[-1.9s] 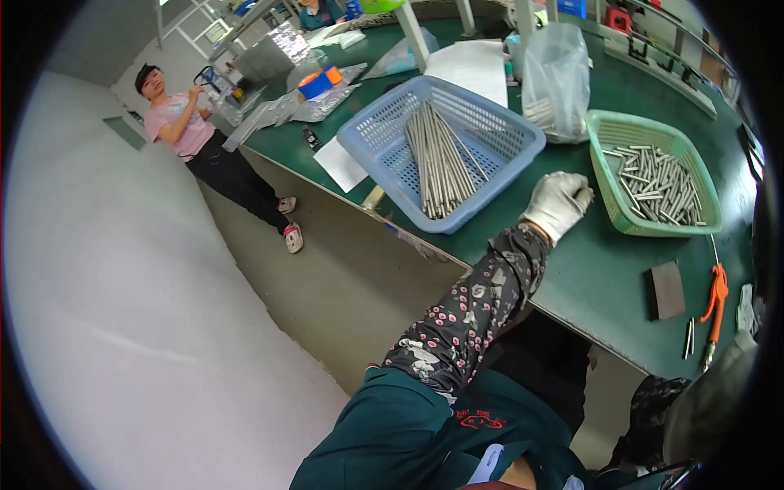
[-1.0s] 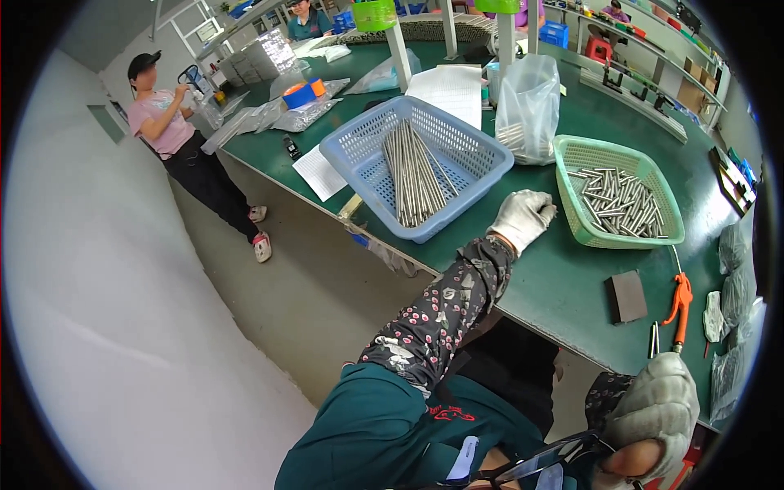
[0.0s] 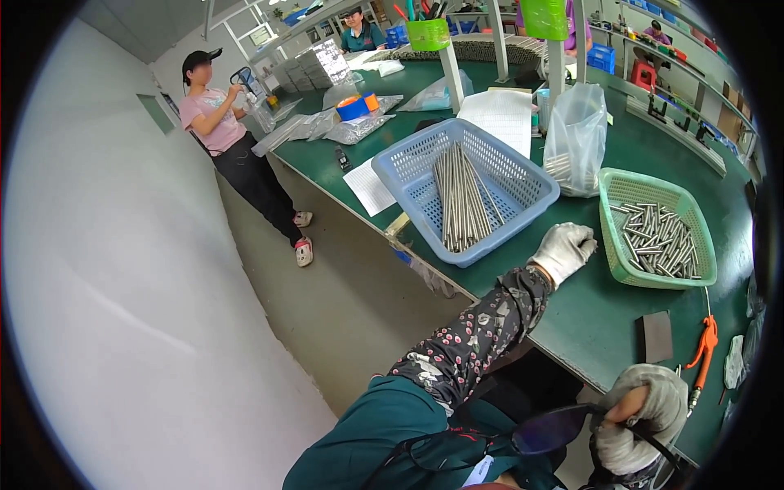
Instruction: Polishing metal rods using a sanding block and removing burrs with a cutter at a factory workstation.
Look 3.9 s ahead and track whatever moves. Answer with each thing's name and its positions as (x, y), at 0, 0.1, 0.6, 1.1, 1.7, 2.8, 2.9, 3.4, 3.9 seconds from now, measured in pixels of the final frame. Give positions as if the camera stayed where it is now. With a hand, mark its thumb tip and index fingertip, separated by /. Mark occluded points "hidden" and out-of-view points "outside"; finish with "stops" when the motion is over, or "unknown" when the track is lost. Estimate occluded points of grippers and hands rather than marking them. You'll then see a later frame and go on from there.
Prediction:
right hand: (591, 423)/(620, 421) (604, 421)/(625, 425) (616, 488)/(618, 472) (604, 483)/(605, 461) (609, 478)/(608, 455) (641, 415)/(658, 403) (648, 405)/(666, 386) (636, 405)/(653, 400) (638, 403)/(659, 396)

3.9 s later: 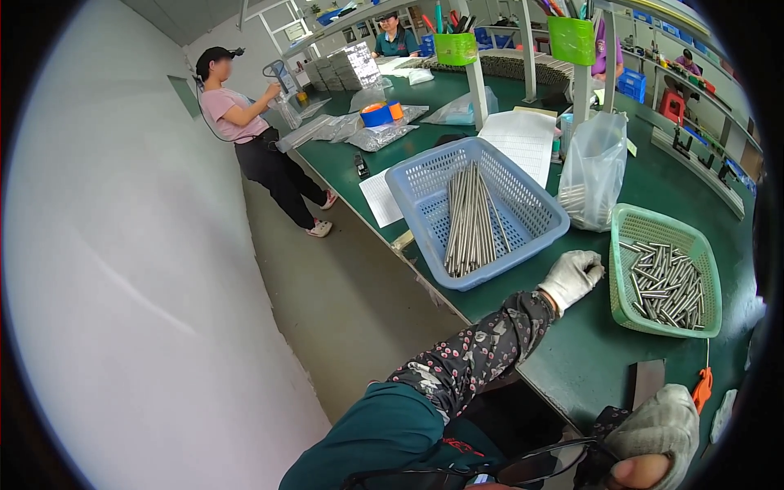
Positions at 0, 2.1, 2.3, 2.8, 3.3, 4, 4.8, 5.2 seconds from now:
right hand: (600, 463)/(621, 463) (608, 466)/(629, 458) (604, 489)/(616, 470) outside/(610, 473) outside/(609, 477) unknown

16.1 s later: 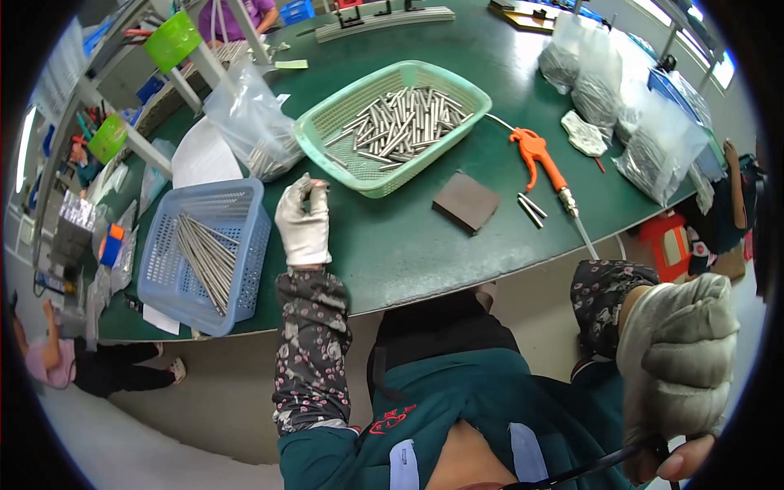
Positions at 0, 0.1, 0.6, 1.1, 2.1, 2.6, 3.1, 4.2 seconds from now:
brown sanding block: (467, 202) (467, 202) (467, 202) (467, 202) (467, 202) (467, 202) (467, 202) (563, 129)
left hand: (318, 187)/(314, 184) (328, 194)/(323, 192) outside outside (354, 274)/(334, 252) (354, 249)/(339, 229) (334, 213)/(315, 189) (327, 226)/(318, 208)
right hand: (620, 485)/(657, 481) (652, 472)/(671, 462) unknown

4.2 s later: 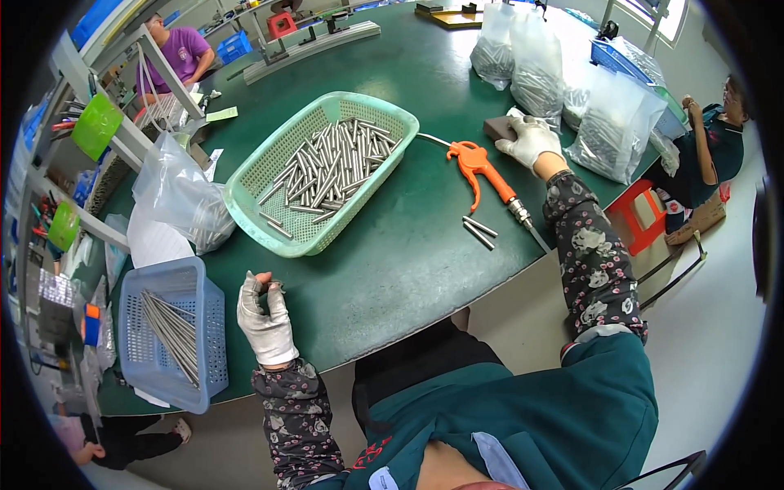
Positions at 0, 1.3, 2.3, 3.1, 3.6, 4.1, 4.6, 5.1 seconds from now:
brown sanding block: (500, 127) (518, 124) stops
green basket of short metal rods: (322, 171) (317, 174) (339, 103) (345, 102) stops
white cloth rag: (519, 115) (519, 115) (519, 115) (547, 128) (451, 107) (325, 228) (430, 123) (265, 441)
left hand: (271, 288)/(258, 272) (273, 288)/(260, 275) (274, 294)/(256, 277) (264, 292)/(254, 280) (266, 288)/(259, 278) (261, 292)/(243, 278) (228, 454)/(208, 437) (225, 459)/(207, 447)
right hand: (501, 144)/(512, 121) (400, 195)/(387, 164) (393, 127)/(392, 112) (546, 124)/(553, 118) (467, 132)/(475, 121) (360, 255)/(350, 233) (414, 140)/(416, 127) (289, 421)/(270, 420)

